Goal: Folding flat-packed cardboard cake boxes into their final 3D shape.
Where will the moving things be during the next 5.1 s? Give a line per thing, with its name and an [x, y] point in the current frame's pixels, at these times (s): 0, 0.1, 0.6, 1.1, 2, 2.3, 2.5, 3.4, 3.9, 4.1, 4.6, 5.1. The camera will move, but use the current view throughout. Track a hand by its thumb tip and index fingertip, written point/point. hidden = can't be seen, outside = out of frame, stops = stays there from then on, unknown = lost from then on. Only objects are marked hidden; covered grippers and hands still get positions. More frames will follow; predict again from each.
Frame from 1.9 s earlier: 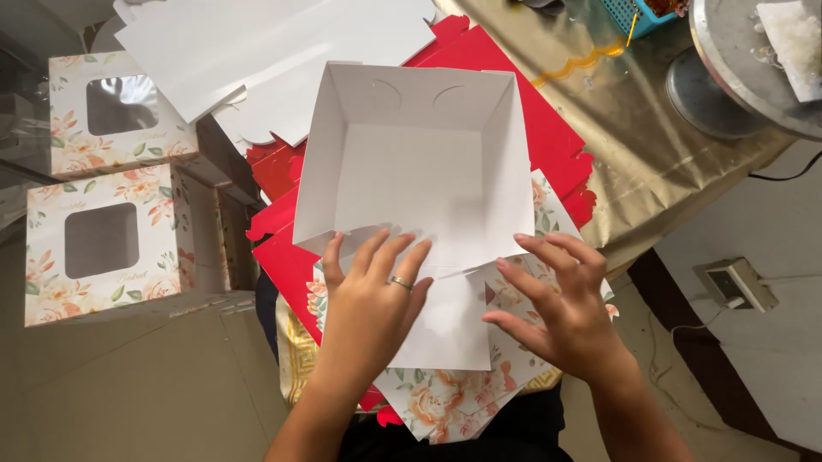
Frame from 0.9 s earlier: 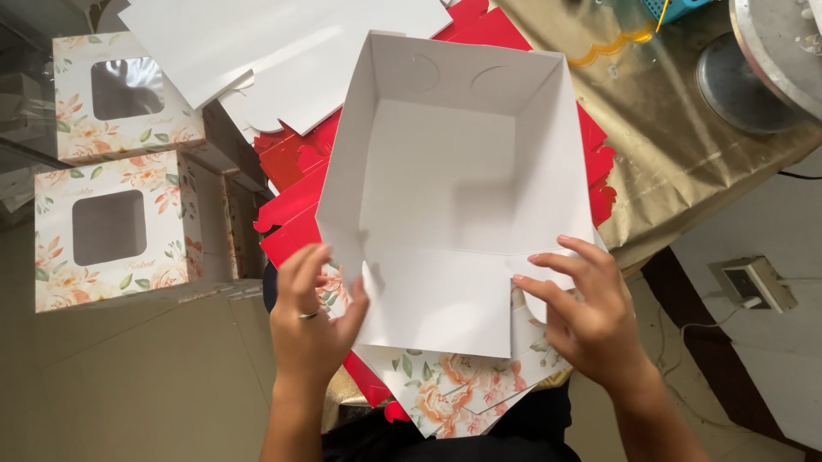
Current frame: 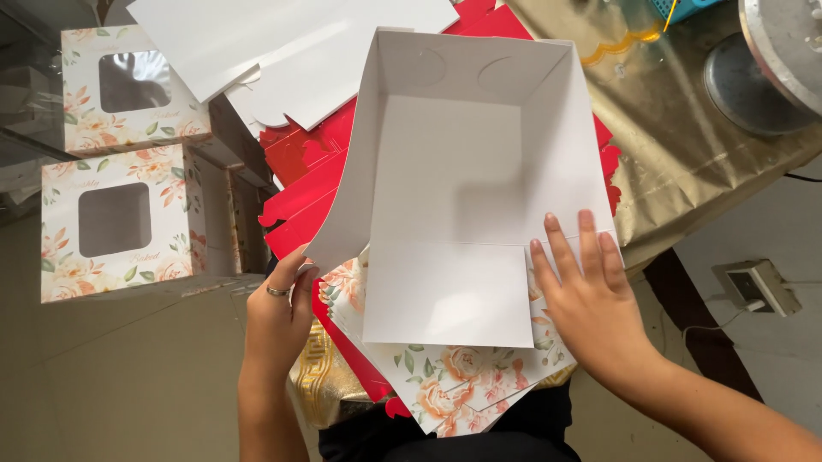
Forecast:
white cardboard cake box base: [456, 180] [452, 179] [457, 172] [458, 162] [456, 130] [458, 116] [454, 116] [451, 147] [445, 147] [439, 147] [439, 150] [448, 148]
left hand: [311, 273]/[306, 247] [310, 274]/[305, 246] [318, 276]/[311, 247] [323, 277]/[310, 238] [368, 245]/[374, 209] [377, 239]/[362, 194] [389, 228]/[362, 191] [382, 246]/[354, 223] [377, 245]/[344, 225] [367, 244]/[324, 226] [379, 246]/[337, 229] [388, 246]/[338, 212]
right hand: [572, 286]/[540, 239] [582, 281]/[538, 230] [529, 341]/[485, 269] [537, 289]/[509, 254] [503, 227]/[503, 209] [492, 200]/[494, 186] [489, 204]/[470, 188] [463, 253]/[448, 232] [464, 257]/[444, 246] [466, 255]/[449, 250] stops

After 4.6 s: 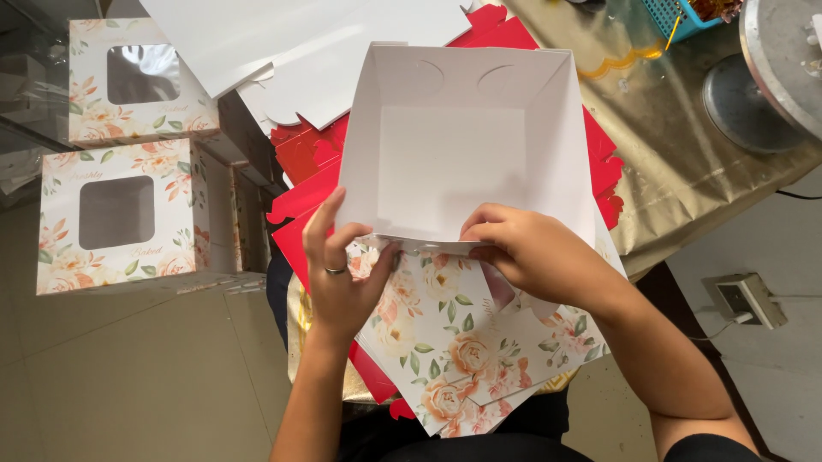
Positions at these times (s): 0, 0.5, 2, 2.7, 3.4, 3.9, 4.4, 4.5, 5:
white cardboard cake box base: [462, 154] [471, 152] [476, 152] [478, 149] [477, 150] [474, 159] [472, 157] [470, 156] [465, 159]
left hand: [398, 246]/[360, 227] [406, 247]/[364, 209] [380, 234]/[390, 203] [403, 239]/[402, 231] [409, 249]/[408, 243] [402, 247]/[399, 251] [374, 252]/[401, 240] [374, 252]/[400, 247] [383, 248]/[398, 248]
right hand: [478, 256]/[468, 250] [478, 258]/[470, 255] [427, 235]/[447, 252] [431, 253]/[449, 260] [454, 257]/[449, 252] [436, 257]/[436, 256] [434, 262]/[437, 258] stops

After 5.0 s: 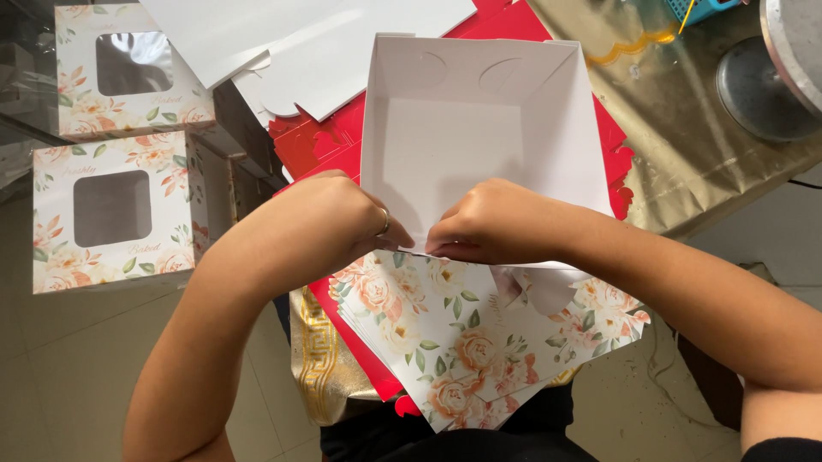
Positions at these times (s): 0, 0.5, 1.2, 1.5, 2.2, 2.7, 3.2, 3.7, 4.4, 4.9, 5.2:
white cardboard cake box base: [475, 151] [477, 153] [475, 152] [473, 145] [486, 140] [484, 135] [484, 134] [478, 130] [469, 125] [465, 133] [467, 131]
left hand: [390, 246]/[405, 245] [386, 239]/[394, 244] [416, 301]/[426, 244] [458, 270]/[468, 231] [420, 242]/[420, 176] [509, 236]/[479, 239] [508, 230]/[475, 233] [501, 223]/[494, 209] [490, 220]/[490, 208] [494, 240]/[497, 223] [471, 240]/[498, 214]
right hand: [437, 255]/[438, 252] [440, 249]/[430, 247] [466, 237]/[460, 227] [534, 293]/[502, 232] [573, 308]/[558, 227] [533, 276]/[564, 248] [541, 243]/[579, 235] [527, 241]/[562, 230] [500, 242]/[515, 239] [505, 238]/[522, 233] [524, 225]/[541, 216]

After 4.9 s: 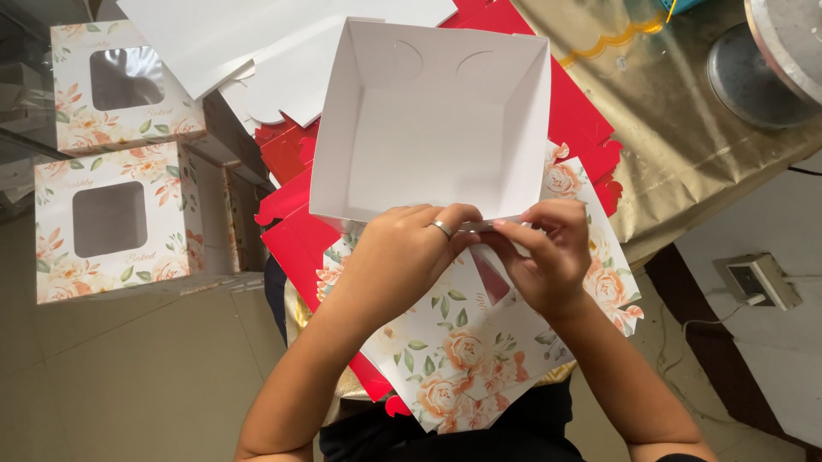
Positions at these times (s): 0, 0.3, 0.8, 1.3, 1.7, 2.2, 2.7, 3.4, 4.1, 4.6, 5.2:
white cardboard cake box base: [434, 131] [438, 130] [432, 131] [433, 129] [432, 129] [427, 132] [429, 130] [433, 130] [430, 132] [430, 135] [424, 163]
left hand: [466, 236]/[468, 219] [445, 237]/[471, 209] [440, 237]/[468, 213] [471, 207]/[461, 211] [468, 206]/[456, 209] [472, 204]/[449, 213] [467, 209]/[457, 215] [467, 218]/[458, 216] [446, 241]/[455, 230] [445, 260]/[458, 253] [444, 315]/[449, 236]
right hand: [483, 233]/[495, 228] [502, 221]/[515, 211] [496, 230]/[503, 232] [488, 226]/[503, 228] [486, 227]/[503, 226] [487, 226]/[498, 220] [483, 222]/[494, 220] [493, 221]/[511, 217] [494, 237]/[504, 221] [496, 261]/[499, 248] [501, 270]/[529, 221]

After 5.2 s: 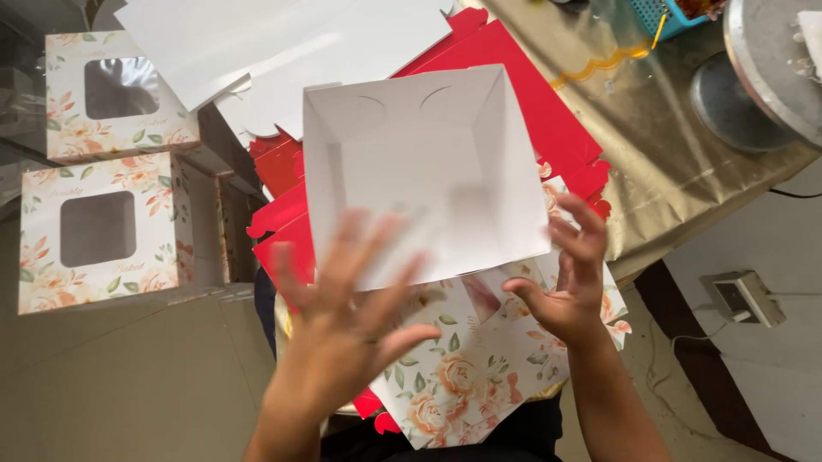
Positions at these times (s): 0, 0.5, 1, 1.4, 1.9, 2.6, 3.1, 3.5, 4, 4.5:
white cardboard cake box base: [419, 180] [421, 172] [436, 173] [443, 180] [439, 222] [404, 265] [386, 275] [380, 270] [455, 169] [461, 175]
left hand: [436, 332]/[441, 255] [376, 278]/[343, 226] [380, 297]/[346, 246] [382, 282]/[344, 224] [371, 332]/[303, 239] [385, 227]/[393, 194] [359, 270]/[349, 234] [366, 346]/[388, 313] [103, 252]/[96, 211] [306, 240]/[328, 211]
right hand: [494, 286]/[521, 239] [497, 277]/[512, 222] [511, 286]/[499, 272] [498, 280]/[519, 231] [475, 327]/[462, 313] [450, 396]/[432, 378] [446, 399]/[431, 373] [444, 389]/[425, 374] [550, 277]/[561, 271] [544, 225]/[522, 219]

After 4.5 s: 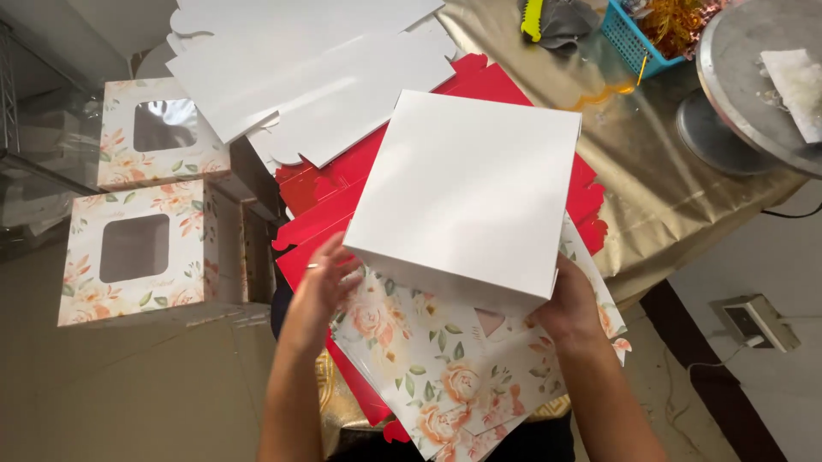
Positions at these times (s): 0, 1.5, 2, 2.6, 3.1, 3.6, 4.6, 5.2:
white cardboard cake box base: [465, 203] [451, 216] [449, 242] [414, 248] [437, 251] [452, 236] [445, 233] [446, 233]
left hand: [322, 260]/[342, 234] [414, 315]/[387, 245] [337, 226]/[312, 192] [227, 288]/[292, 241] [284, 294]/[337, 237] [352, 244]/[360, 189] [377, 241]/[381, 208] [358, 244]/[362, 184]
right hand: [544, 249]/[523, 244] [532, 256]/[514, 249] [532, 257]/[515, 256] [549, 292]/[553, 225] [540, 299]/[524, 248] [597, 246]/[549, 211] [592, 280]/[523, 219] [623, 269]/[542, 208]

